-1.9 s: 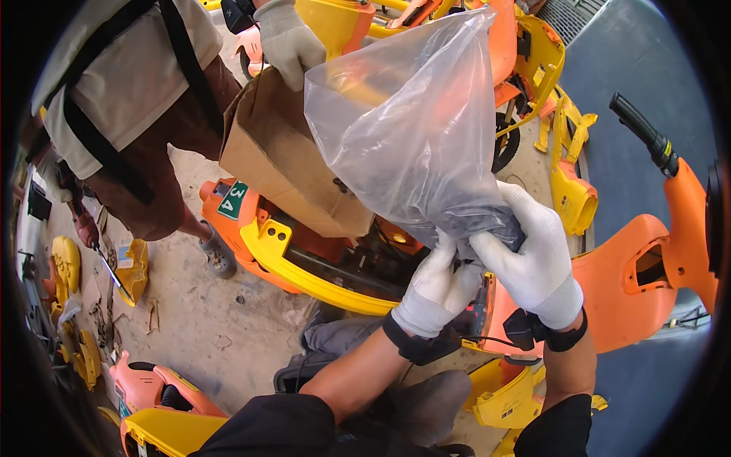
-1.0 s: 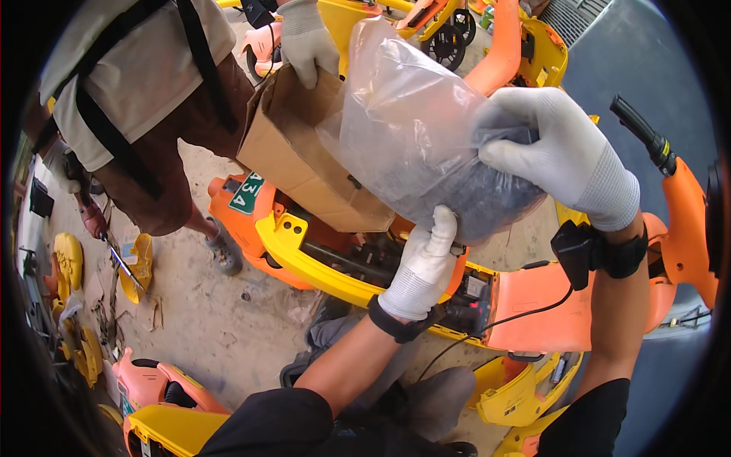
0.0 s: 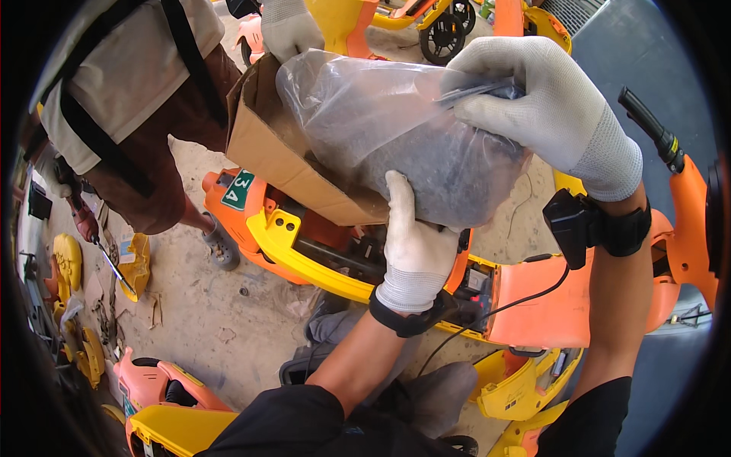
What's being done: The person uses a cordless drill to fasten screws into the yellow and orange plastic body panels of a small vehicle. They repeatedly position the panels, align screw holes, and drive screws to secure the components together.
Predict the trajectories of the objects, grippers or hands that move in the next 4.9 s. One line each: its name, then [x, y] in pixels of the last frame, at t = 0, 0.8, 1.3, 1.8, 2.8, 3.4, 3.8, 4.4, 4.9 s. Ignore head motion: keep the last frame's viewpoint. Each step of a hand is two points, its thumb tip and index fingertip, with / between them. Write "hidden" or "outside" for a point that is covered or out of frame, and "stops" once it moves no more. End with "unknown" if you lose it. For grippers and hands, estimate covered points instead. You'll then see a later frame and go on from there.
clear plastic bag: [405, 137] [386, 98] [398, 101] [408, 115] [400, 121] [440, 110] [544, 153] [593, 273] [544, 340]
handful of black screws: hidden hidden hidden hidden [388, 134] [375, 102] [490, 133] [569, 257] [522, 327]
left hand: [465, 200]/[405, 155] [445, 167]/[391, 103] [416, 111]/[427, 92] [436, 110]/[445, 122] [468, 145]/[468, 154] [465, 152]/[451, 140] [524, 190]/[490, 133] [571, 289]/[570, 228] [525, 346]/[527, 331]
right hand: [471, 106]/[457, 90] [452, 18]/outside [474, 36]/[457, 16] [513, 134]/[496, 98] [415, 79]/[410, 72] [521, 85]/[515, 69] [616, 175]/[626, 167] [638, 294]/[643, 298] [573, 358]/[582, 358]

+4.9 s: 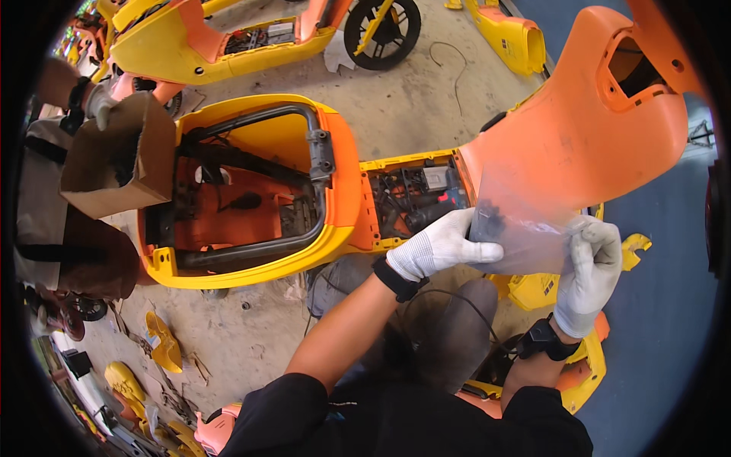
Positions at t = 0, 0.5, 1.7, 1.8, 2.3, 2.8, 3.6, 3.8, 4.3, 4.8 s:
clear plastic bag: [523, 228] [477, 263] [456, 276] [447, 288] [376, 374] [351, 358] hidden hidden hidden hidden
blue cordless drill: [432, 213] [432, 213] [432, 213] [432, 213] [432, 213] [432, 213] [432, 213] [432, 213] [432, 213] [461, 206]
handful of black screws: [488, 221] [457, 259] hidden hidden hidden hidden hidden hidden hidden hidden
left hand: [498, 248]/[502, 220] [456, 232]/[464, 243] [420, 264]/[396, 283] [423, 272]/[400, 296] [343, 422]/[322, 421] [341, 395]/[338, 396] [399, 307]/[412, 308] [409, 290]/[414, 297] [423, 241]/[426, 249] [411, 250]/[415, 246]
right hand: [575, 241]/[587, 239] [511, 281]/[514, 278] [495, 320]/[503, 316] [489, 338]/[496, 330] [405, 406]/[404, 404] [379, 374]/[377, 374] [386, 363]/[371, 353] [384, 378]/[364, 366] [437, 209]/[434, 224] [447, 200]/[442, 203]

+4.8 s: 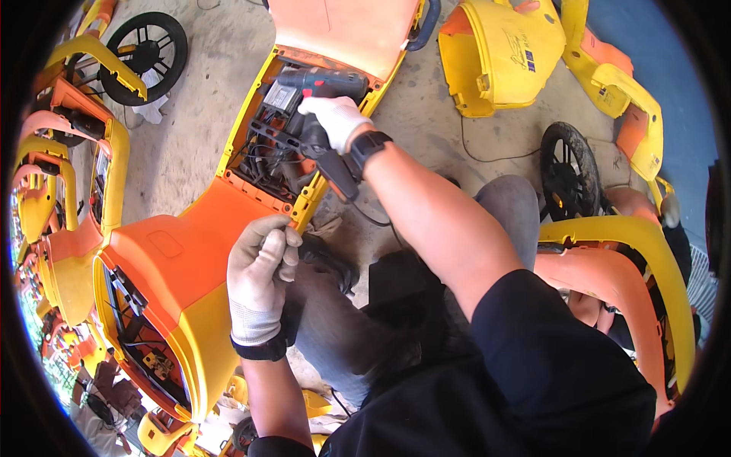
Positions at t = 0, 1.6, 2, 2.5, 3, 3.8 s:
blue cordless drill: [326, 89] [373, 122] [375, 125] [383, 127] [379, 148] [361, 155]
single black screw: hidden [253, 174] [253, 180] [260, 197] [284, 228] [285, 243]
left hand: [274, 233]/[284, 215] [237, 178]/[256, 183] [235, 182]/[255, 189] [245, 192]/[262, 210] [276, 222]/[287, 249] [273, 235]/[290, 258]
right hand: [302, 104]/[305, 110] [363, 172]/[368, 151] [366, 176]/[373, 150] [370, 182]/[381, 148] [379, 197]/[380, 165] [366, 202]/[375, 163]

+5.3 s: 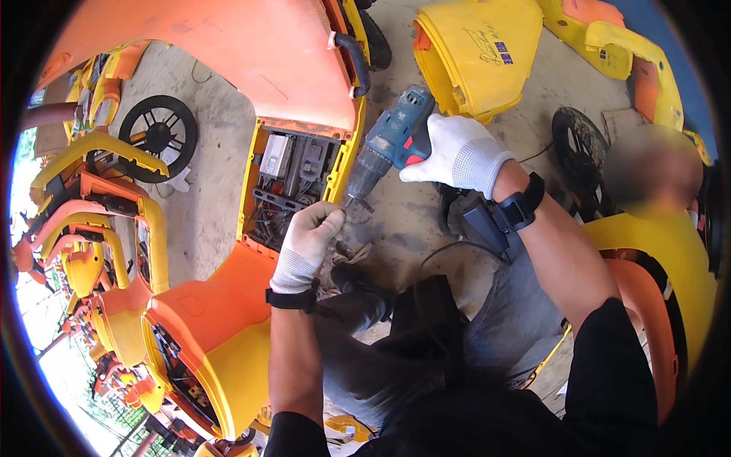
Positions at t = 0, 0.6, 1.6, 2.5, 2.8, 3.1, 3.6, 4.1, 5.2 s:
blue cordless drill: [396, 137] [409, 124] [410, 87] [403, 48] [409, 48] [410, 49] [407, 50] stops
single black screw: [344, 210] [364, 188] [375, 121] [381, 82] [392, 78] stops
left hand: [340, 211]/[345, 222] [357, 191]/[365, 200] [358, 111]/[379, 125] [342, 110]/[350, 122] [337, 108]/[346, 120] [337, 109]/[346, 120] [339, 108]/[347, 121] [337, 109]/[345, 121] [331, 105]/[334, 117]
right hand: [409, 173]/[442, 140] [422, 155]/[449, 134] [437, 93]/[459, 88] [419, 66]/[431, 62] [421, 73]/[431, 71] [422, 76]/[431, 75] [420, 78]/[429, 78] [420, 78]/[429, 79] [429, 67]/[436, 73]

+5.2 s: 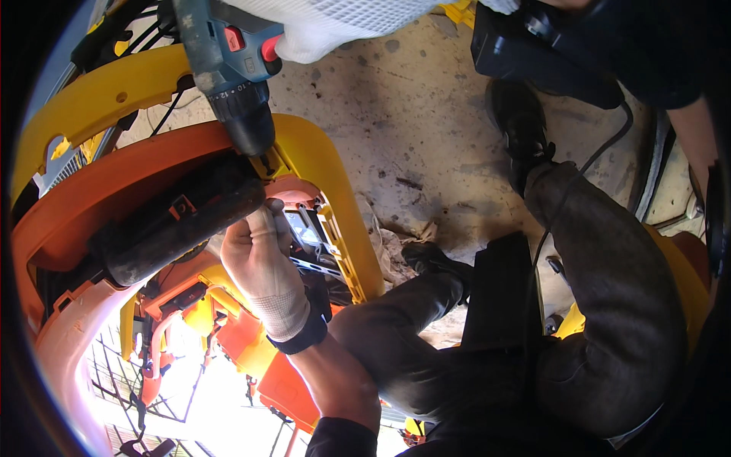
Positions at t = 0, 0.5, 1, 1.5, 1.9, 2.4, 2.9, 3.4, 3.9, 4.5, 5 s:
blue cordless drill: [228, 55] [195, 90] outside hidden outside [239, 445] [253, 398] [264, 387] [283, 379] [287, 374] [295, 369]
left hand: [252, 200]/[274, 201] [258, 235]/[270, 211] [436, 344]/[440, 328] [335, 337]/[347, 317] [258, 322]/[265, 305] [239, 335]/[240, 322] [250, 358]/[252, 352] [274, 349]/[278, 344] [286, 336]/[293, 333] [288, 334]/[300, 334] [289, 335]/[307, 338]
right hand: [335, 40]/[386, 8] outside unknown

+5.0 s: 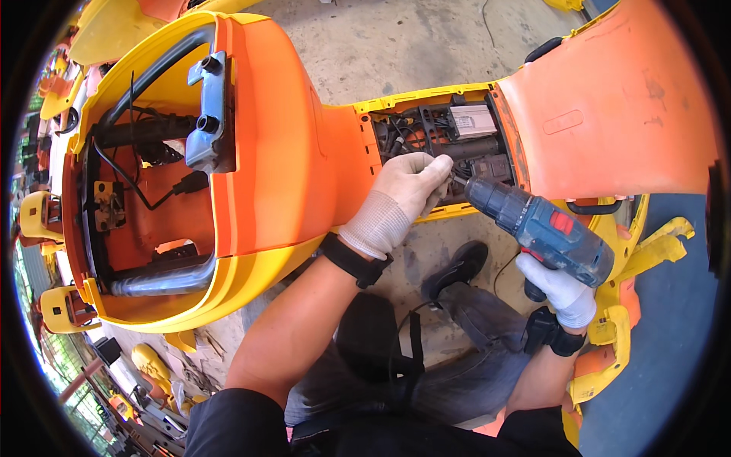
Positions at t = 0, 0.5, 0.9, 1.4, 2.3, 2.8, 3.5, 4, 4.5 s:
blue cordless drill: [552, 234] [544, 224] [547, 219] [533, 246] [535, 208] [534, 205] [529, 221] [540, 207] [539, 205]
left hand: [447, 158]/[445, 184] [446, 155]/[447, 174] [434, 144]/[441, 162] [436, 149]/[440, 164] [403, 121]/[440, 148] [406, 126]/[435, 145] [428, 146]/[434, 155] [433, 146]/[439, 152] [430, 139]/[439, 144]
right hand: [521, 263]/[530, 234] [517, 259]/[520, 235] [517, 252]/[519, 234] [509, 260]/[519, 233] [510, 241]/[500, 223] [507, 237]/[497, 220] [499, 242]/[505, 222] [515, 240]/[503, 226] [514, 237]/[504, 222]

